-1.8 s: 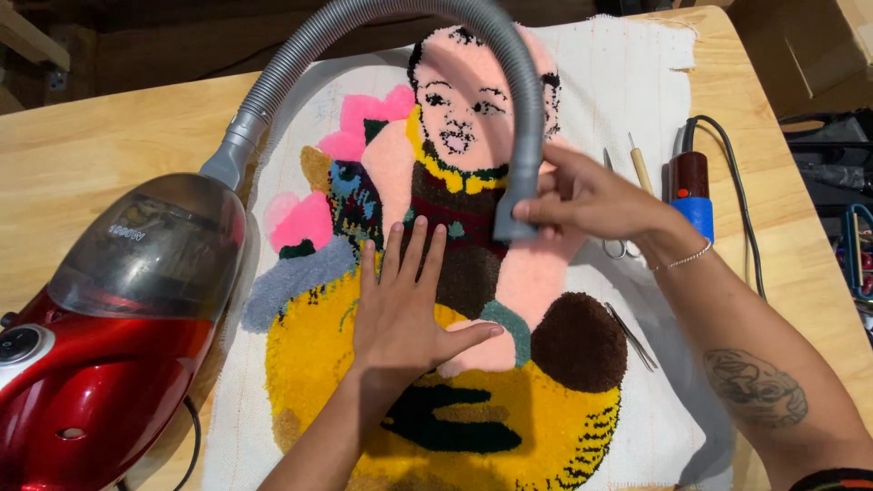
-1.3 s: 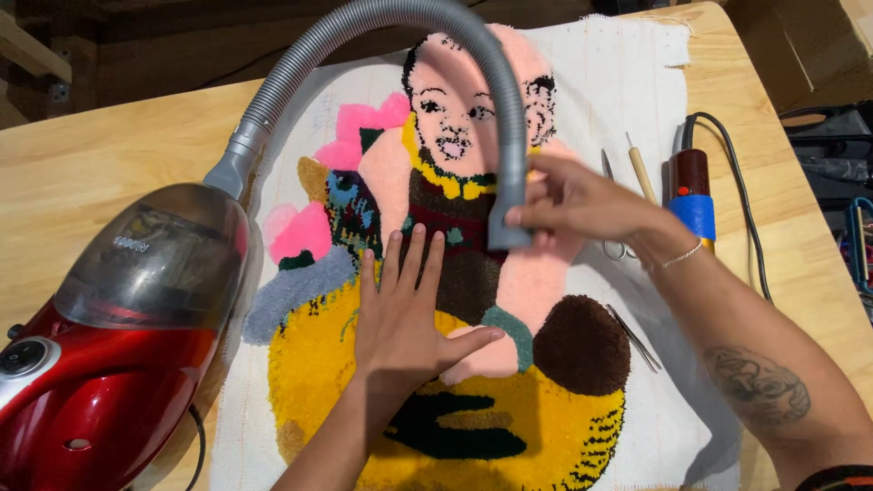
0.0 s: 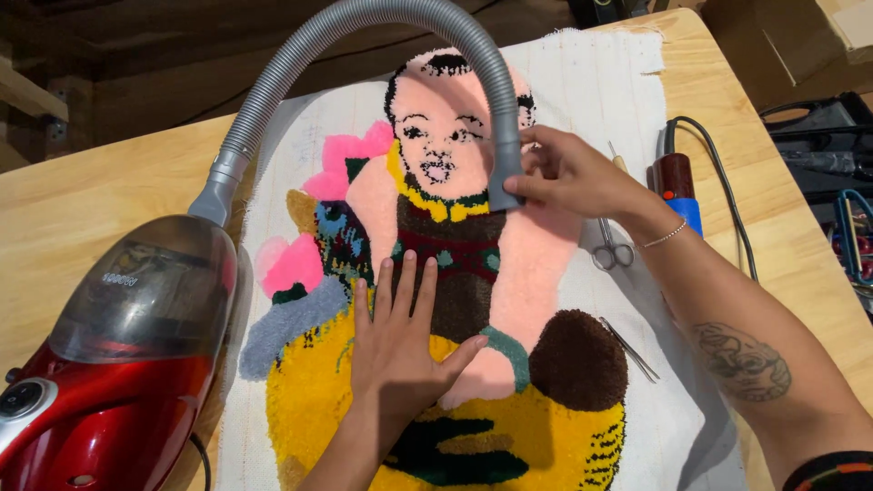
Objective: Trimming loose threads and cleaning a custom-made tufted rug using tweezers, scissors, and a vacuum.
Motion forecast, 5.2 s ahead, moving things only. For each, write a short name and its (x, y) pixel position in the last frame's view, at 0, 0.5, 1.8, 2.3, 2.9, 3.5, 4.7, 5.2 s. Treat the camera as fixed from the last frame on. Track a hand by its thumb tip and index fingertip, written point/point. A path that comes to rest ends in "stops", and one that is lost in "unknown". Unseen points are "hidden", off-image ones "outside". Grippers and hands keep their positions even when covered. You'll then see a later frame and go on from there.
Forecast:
grey vacuum hose nozzle: (505, 175) (504, 160) (445, 188) (455, 185) (470, 170) (467, 174) (463, 164) (457, 165)
metal tweezers: (629, 349) (629, 349) (629, 349) (593, 238) (526, 203) (519, 209) (539, 183) (546, 181)
left hand: (480, 339)/(424, 258) (484, 343)/(424, 263) (447, 186)/(439, 174) (462, 202)/(445, 166) (481, 197)/(482, 174) (483, 207)/(482, 183) (471, 200)/(469, 166) (462, 203)/(465, 177)
right hand: (510, 191)/(504, 170) (511, 177)/(504, 144) (586, 299)/(585, 284) (599, 274)/(594, 257) (520, 225)/(524, 206) (512, 232)/(519, 215) (528, 206)/(529, 193) (539, 198)/(537, 189)

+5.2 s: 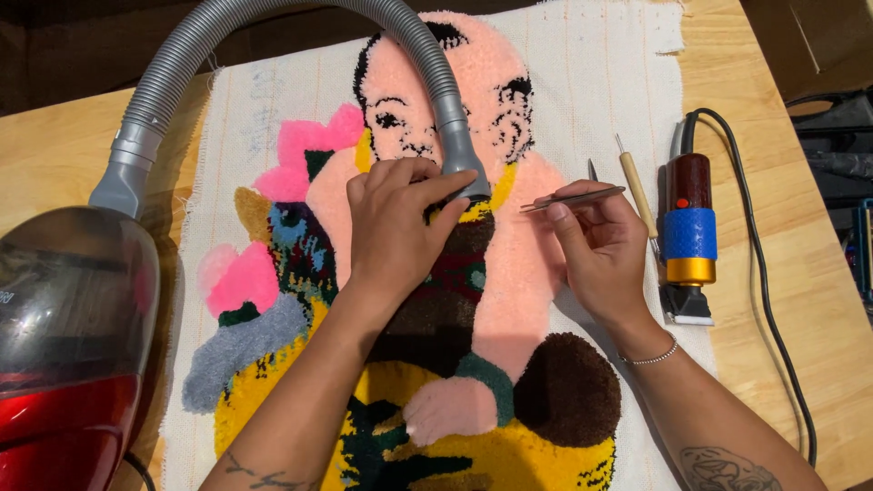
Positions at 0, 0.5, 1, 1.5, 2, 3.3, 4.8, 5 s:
metal tweezers: (573, 199) (543, 224) (531, 235) (521, 244) (520, 244) (533, 233) (512, 252) (516, 248)
left hand: (464, 208)/(470, 176) (480, 253)/(461, 179) (468, 247)/(458, 177) (467, 247)/(459, 178) (469, 247)/(459, 178) (479, 258)/(460, 175) (472, 260)/(459, 174) (471, 259)/(460, 174)
right hand: (557, 207)/(557, 195) (526, 240)/(528, 217) (518, 249)/(515, 231) (510, 262)/(507, 247) (508, 263)/(507, 249) (519, 248)/(518, 231) (503, 267)/(500, 252) (505, 264)/(503, 251)

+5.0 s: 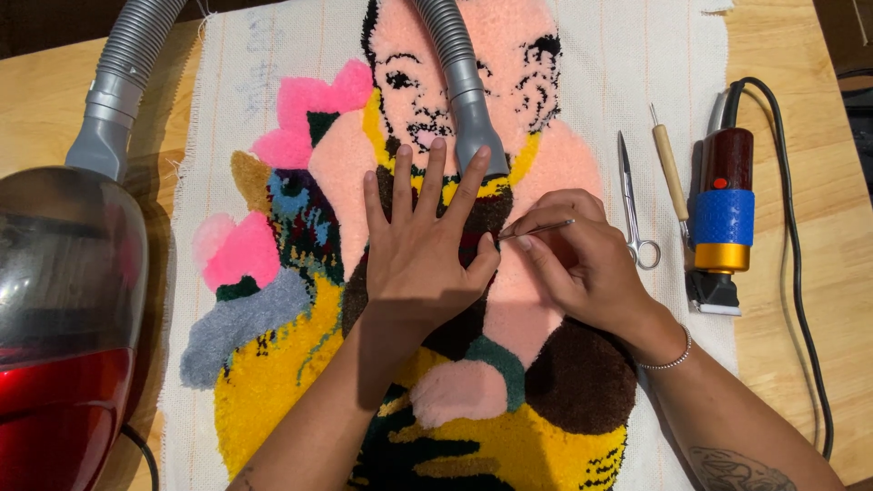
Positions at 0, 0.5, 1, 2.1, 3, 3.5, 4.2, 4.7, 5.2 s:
metal tweezers: (536, 230) (540, 229) (544, 224) (541, 229) (540, 226) (549, 220) (547, 222) (537, 230) (558, 212)
right hand: (521, 246)/(521, 232) (525, 242)/(523, 229) (523, 244)/(524, 233) (524, 241)/(523, 227) (522, 240)/(521, 229) (531, 234)/(533, 220) (531, 236)/(527, 220) (519, 246)/(515, 233) (534, 228)/(534, 211)

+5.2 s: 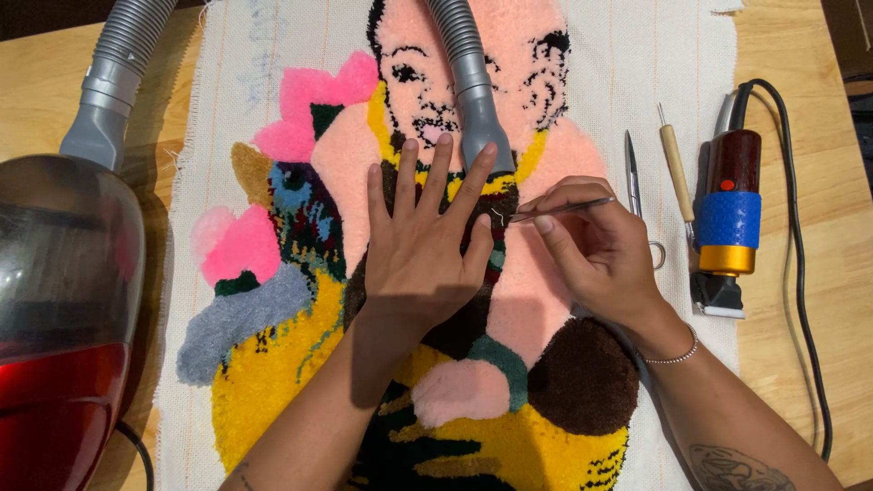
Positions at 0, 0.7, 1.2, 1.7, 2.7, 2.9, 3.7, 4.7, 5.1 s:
grey vacuum hose nozzle: (483, 134) (489, 153) (490, 187) (494, 197) (483, 161) stops
metal tweezers: (561, 210) (614, 173) (611, 176) (604, 178) (536, 228) (556, 215) (549, 218) (560, 207) (543, 221)
left hand: (488, 226)/(487, 144) (505, 182)/(463, 133) (497, 235)/(474, 147) (504, 238)/(483, 149) (484, 233)/(482, 153) stops
right hand: (536, 226)/(537, 209) (596, 181)/(597, 167) (593, 181)/(593, 167) (587, 183)/(590, 169) (521, 243)/(519, 230) (532, 235)/(529, 221) (526, 238)/(522, 225) (537, 226)/(536, 210) (527, 235)/(522, 222)

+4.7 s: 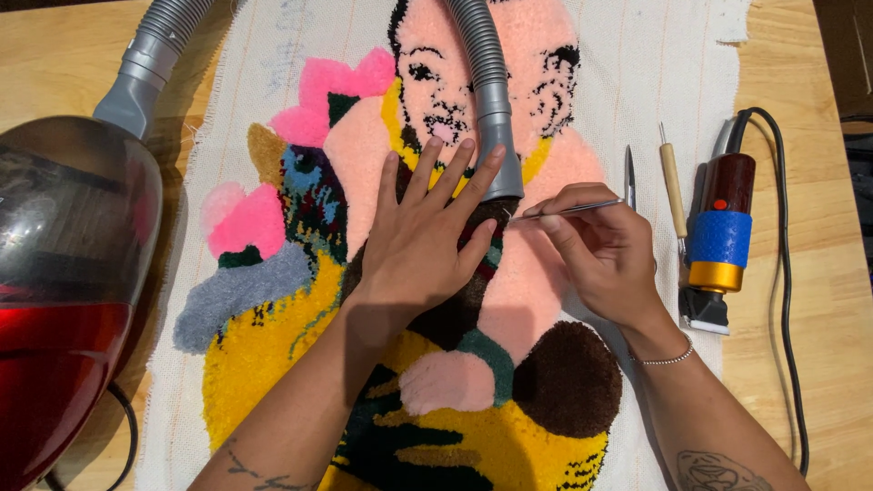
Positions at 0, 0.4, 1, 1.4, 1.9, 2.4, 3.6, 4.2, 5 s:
metal tweezers: (567, 210) (550, 223) (553, 222) (566, 212) (550, 224) (559, 215) (549, 221) stops
right hand: (543, 226)/(544, 211) (533, 235)/(529, 222) (533, 235)/(530, 222) (542, 229)/(540, 213) (532, 236)/(528, 223) (544, 228)/(545, 209) (529, 232)/(528, 219) stops

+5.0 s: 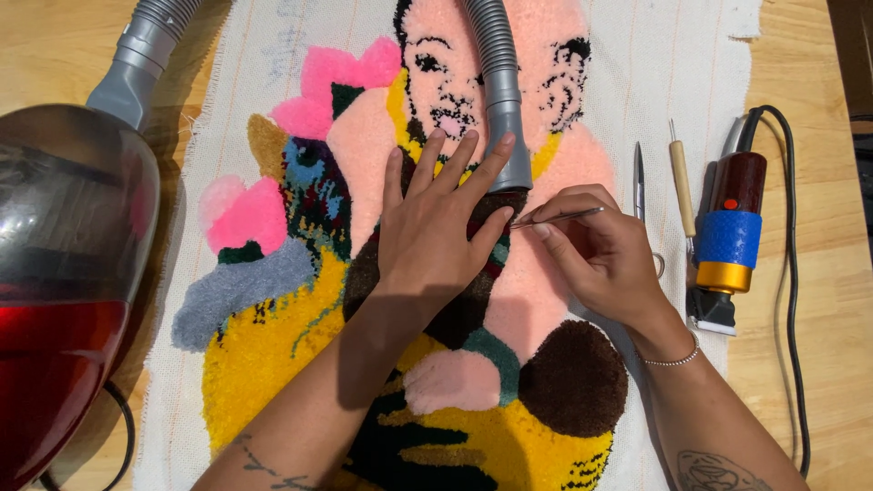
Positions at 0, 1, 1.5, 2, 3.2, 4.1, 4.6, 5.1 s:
metal tweezers: (561, 217) (559, 220) (559, 219) (575, 207) (629, 173) (567, 219) stops
left hand: (506, 211)/(507, 135) (501, 223)/(507, 131) (499, 223)/(507, 132) (499, 224)/(506, 133) (524, 165)/(490, 144) (510, 167)/(467, 83) (510, 193)/(506, 142) (509, 198)/(506, 139)
right hand: (539, 232)/(536, 219) (539, 234)/(536, 221) (540, 233)/(536, 220) (559, 222)/(558, 203) (618, 180)/(618, 167) (549, 232)/(547, 216) stops

